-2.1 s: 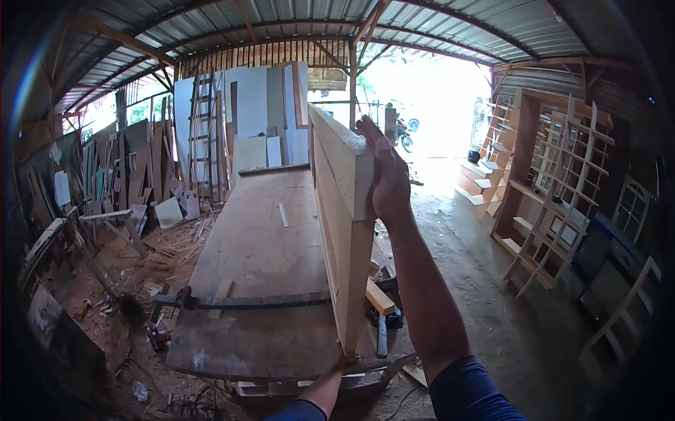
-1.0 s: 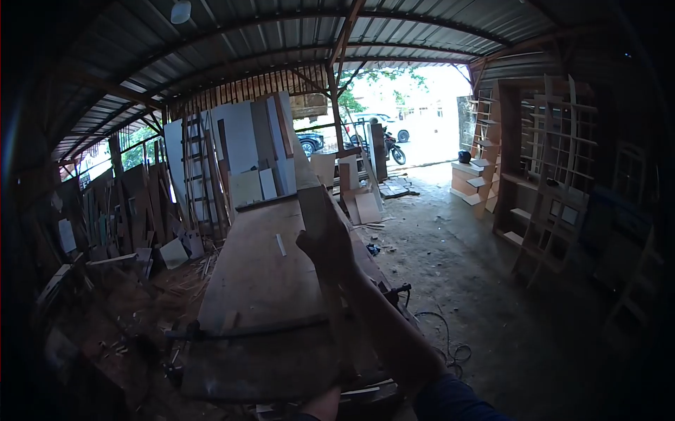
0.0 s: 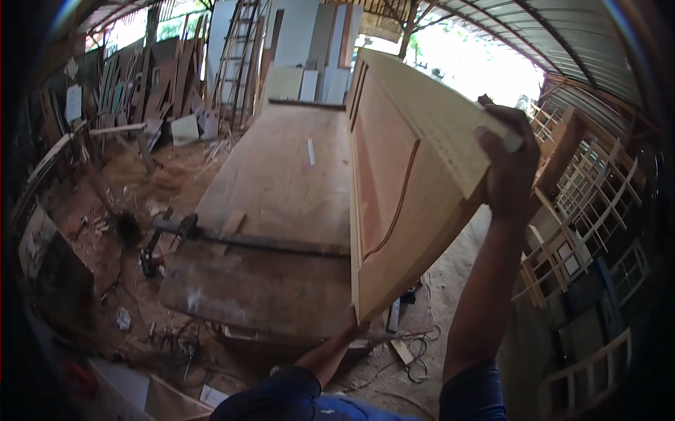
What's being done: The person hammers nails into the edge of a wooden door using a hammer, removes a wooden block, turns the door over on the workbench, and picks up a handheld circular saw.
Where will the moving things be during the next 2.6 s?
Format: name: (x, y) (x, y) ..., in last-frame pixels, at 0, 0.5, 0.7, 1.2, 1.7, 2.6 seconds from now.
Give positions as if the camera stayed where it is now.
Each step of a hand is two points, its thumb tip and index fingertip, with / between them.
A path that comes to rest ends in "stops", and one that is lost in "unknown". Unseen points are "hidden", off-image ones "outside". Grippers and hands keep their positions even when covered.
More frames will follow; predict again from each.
wooden panel door: (388, 174) (331, 170) (309, 159) (287, 158) (289, 177) (353, 217)
left hand: (351, 304)/(369, 312) (304, 299)/(317, 307) (302, 299)/(315, 307) (302, 291)/(314, 295) (300, 324)/(313, 329) (330, 334)/(343, 338)
right hand: (482, 129)/(487, 109) (317, 80)/(339, 64) (296, 52)/(285, 63) (214, 67)/(214, 83) (149, 121)/(164, 126) (592, 281)/(554, 259)

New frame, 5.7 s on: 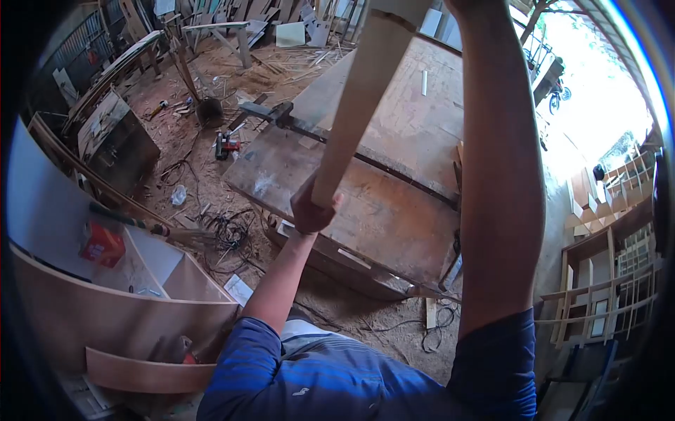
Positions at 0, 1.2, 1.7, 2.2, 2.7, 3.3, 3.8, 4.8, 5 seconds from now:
wooden panel door: hidden (388, 75) (407, 102) (403, 119) (403, 114) (395, 118) (385, 109) (398, 109) (400, 111)

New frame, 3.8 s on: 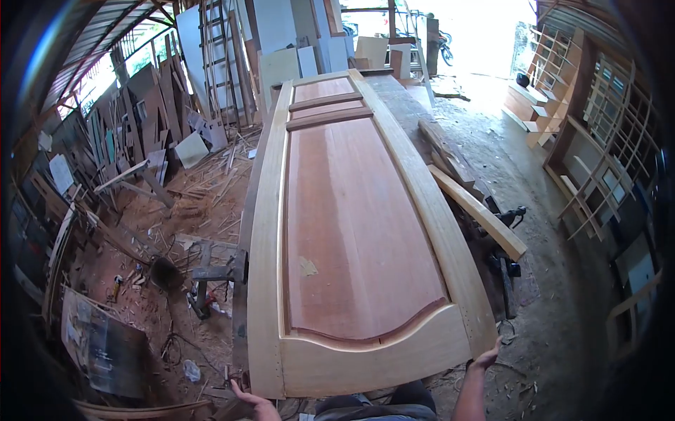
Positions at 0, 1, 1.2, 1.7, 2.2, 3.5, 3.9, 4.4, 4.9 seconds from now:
wooden panel door: (348, 200) (362, 193) (368, 196) (396, 184) stops
left hand: (243, 388)/(233, 380) (240, 359)/(238, 363) (270, 346)/(247, 340) (285, 346)/(266, 321) (251, 357)/(259, 338) (175, 201)/(180, 200) (194, 149)/(198, 150) (240, 107)/(243, 108) (274, 87)/(275, 85)
right hand: (504, 336)/(491, 328) (491, 320)/(500, 317) (459, 302)/(478, 285) (365, 295)/(386, 272) (253, 266)/(280, 250) (242, 181)/(261, 172) (254, 151)/(270, 147) (265, 114)/(278, 110) (280, 98)/(282, 105)

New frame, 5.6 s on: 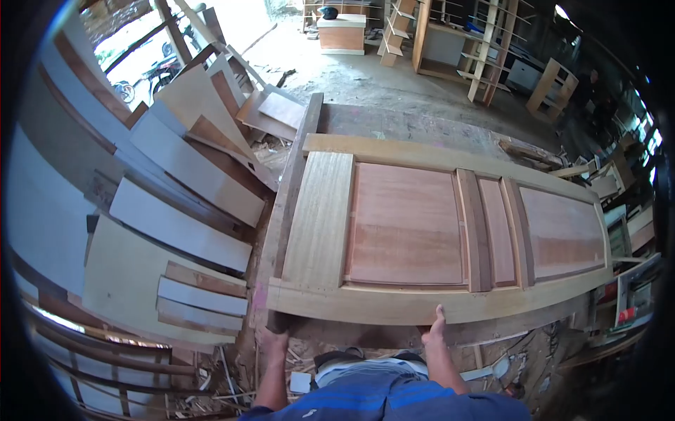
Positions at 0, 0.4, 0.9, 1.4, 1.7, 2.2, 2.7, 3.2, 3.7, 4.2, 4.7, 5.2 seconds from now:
wooden panel door: (464, 229) (468, 234) (483, 236) (465, 223) (462, 219) (444, 232) (442, 229) (459, 229) (465, 228) (462, 225) (461, 229) (477, 242)
long dark wooden beam: (293, 189) (304, 163) (304, 163) (304, 163) (304, 163) (288, 187) (290, 187) (297, 178) (293, 179) (338, 119) (352, 115) (355, 121)
left hand: (292, 331)/(264, 324) (280, 314)/(269, 311) (298, 245)/(282, 236) (320, 211)/(289, 210) (321, 209)/(290, 209) (316, 225)/(290, 211) (300, 300)/(292, 258) (289, 281)/(286, 285) (288, 269)/(291, 279) (285, 261)/(288, 271) (288, 263)/(288, 273) (286, 264)/(296, 273)
right hand: (441, 304)/(431, 304) (439, 305)/(431, 305) (442, 307)/(437, 308) (478, 303)/(463, 305) (478, 305)/(466, 308) (376, 323)/(381, 325) (281, 317)/(306, 315) (284, 316)/(306, 316) (281, 330)/(304, 338) (312, 343)/(334, 348) (325, 317)/(345, 323) (312, 334)/(329, 332)

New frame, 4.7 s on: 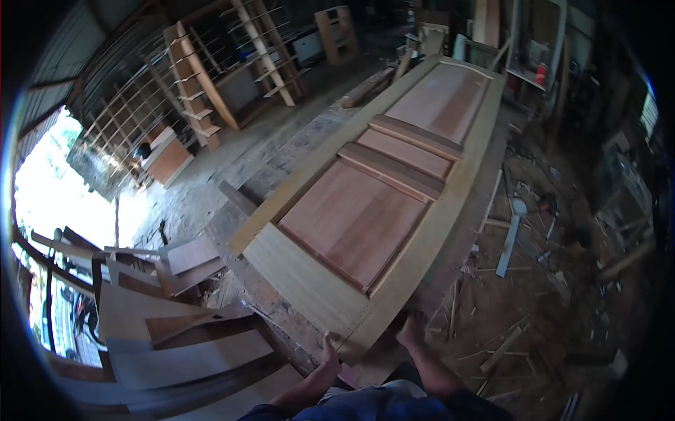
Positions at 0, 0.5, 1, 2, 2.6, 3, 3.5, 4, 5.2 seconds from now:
wooden panel door: (385, 179) (403, 172) (408, 180) (455, 95) stops
long dark wooden beam: (241, 200) (247, 200) (248, 211) (233, 197) (233, 197) (233, 197) hidden hidden hidden
red corded circular saw: (547, 203) (547, 203) (547, 203) (547, 203) (547, 203) (547, 203) (547, 203) (548, 203) (540, 125)
left hand: (326, 332)/(334, 339) (326, 333)/(338, 331) (331, 331)/(325, 333) (394, 282)/(362, 298) (493, 138)/(479, 126) (497, 127)/(481, 123) (537, 105)/(529, 97) (534, 111)/(529, 104) (534, 107)/(527, 102)
right hand: (391, 327)/(406, 313) (401, 344)/(407, 330) (406, 359)/(412, 337) (519, 250)/(515, 244) (558, 217)/(557, 220) (546, 162)/(545, 164) (546, 135)/(545, 137) (548, 183)/(550, 186) (543, 102)/(543, 102)

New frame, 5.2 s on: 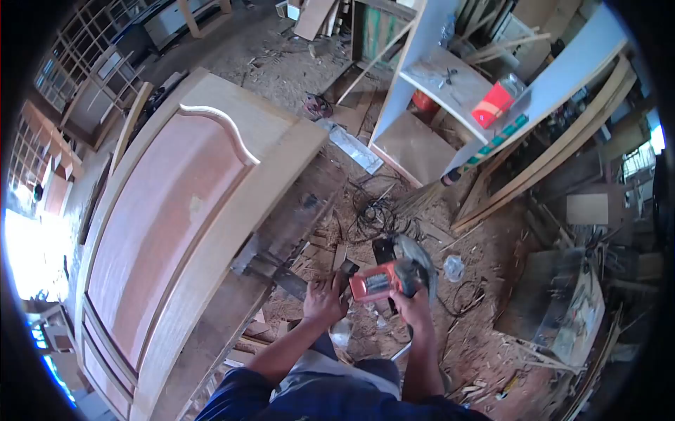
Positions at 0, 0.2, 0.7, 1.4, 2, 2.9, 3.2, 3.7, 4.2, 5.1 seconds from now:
red corded circular saw: (395, 276) (399, 236) (408, 132) (330, 70) (226, 77) (204, 85) (206, 83) (207, 76) stops
left hand: (345, 300)/(337, 271) (346, 301)/(336, 271) (433, 254)/(425, 254) (286, 216)/(285, 234) (298, 198)/(308, 213) (299, 95)/(310, 100) (306, 93)/(317, 98) (299, 83)/(312, 84) (209, 61)/(225, 51) (238, 49)/(239, 51)
right hand: (392, 293)/(394, 286) (395, 267)/(394, 253) (464, 144)/(447, 124) (338, 50)/(333, 50) (218, 64)/(223, 65) (198, 74)/(195, 71) (196, 74)/(199, 63) (197, 68)/(198, 59) (292, 60)/(302, 70) (292, 65)/(295, 68)

